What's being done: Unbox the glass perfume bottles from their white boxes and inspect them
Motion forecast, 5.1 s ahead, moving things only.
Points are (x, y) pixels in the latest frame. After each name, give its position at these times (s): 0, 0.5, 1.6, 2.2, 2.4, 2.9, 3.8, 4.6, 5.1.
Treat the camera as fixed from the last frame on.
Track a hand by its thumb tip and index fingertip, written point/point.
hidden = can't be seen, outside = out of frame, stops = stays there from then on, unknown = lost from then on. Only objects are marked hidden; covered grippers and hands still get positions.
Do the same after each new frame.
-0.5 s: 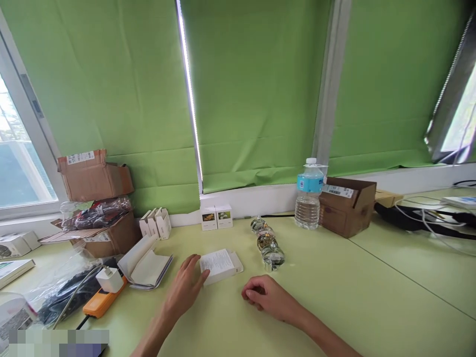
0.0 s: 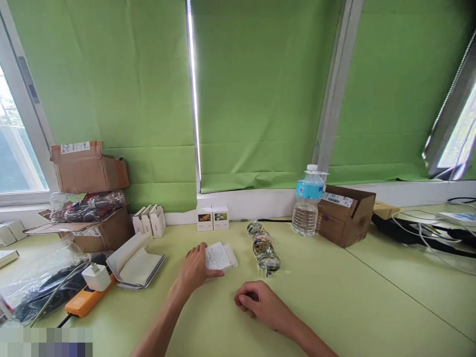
flat white box with printed text: (219, 258) (187, 227) (177, 223) (163, 220) stops
white perfume box with picture label: (205, 219) (205, 219) (205, 219) (205, 219) (205, 219) (205, 219) (206, 229) (216, 265) (215, 293)
left hand: (221, 275)/(209, 255) (188, 239)/(184, 233) (184, 231)/(181, 231) (179, 226)/(158, 229) (178, 225)/(159, 227) (189, 228)/(185, 229) (201, 235)/(205, 226) (216, 272)/(213, 263) (216, 294)/(213, 267)
right hand: (240, 300)/(238, 307) (237, 298)/(237, 308) (236, 296)/(238, 308) (235, 294)/(237, 308) (235, 294)/(238, 308) (234, 294)/(236, 306) (241, 299)/(238, 305) (237, 294)/(235, 302) (239, 283)/(223, 282)

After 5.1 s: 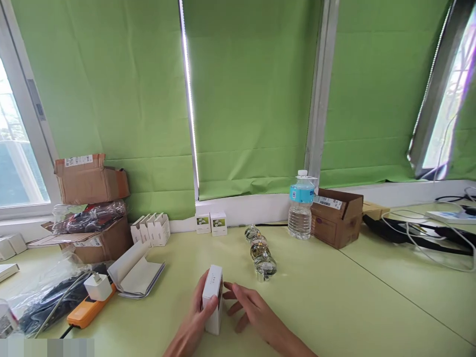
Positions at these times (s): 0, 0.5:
white perfume box with picture label: (213, 297) (221, 305)
left hand: (214, 296)/(211, 271) (232, 321)/(224, 279)

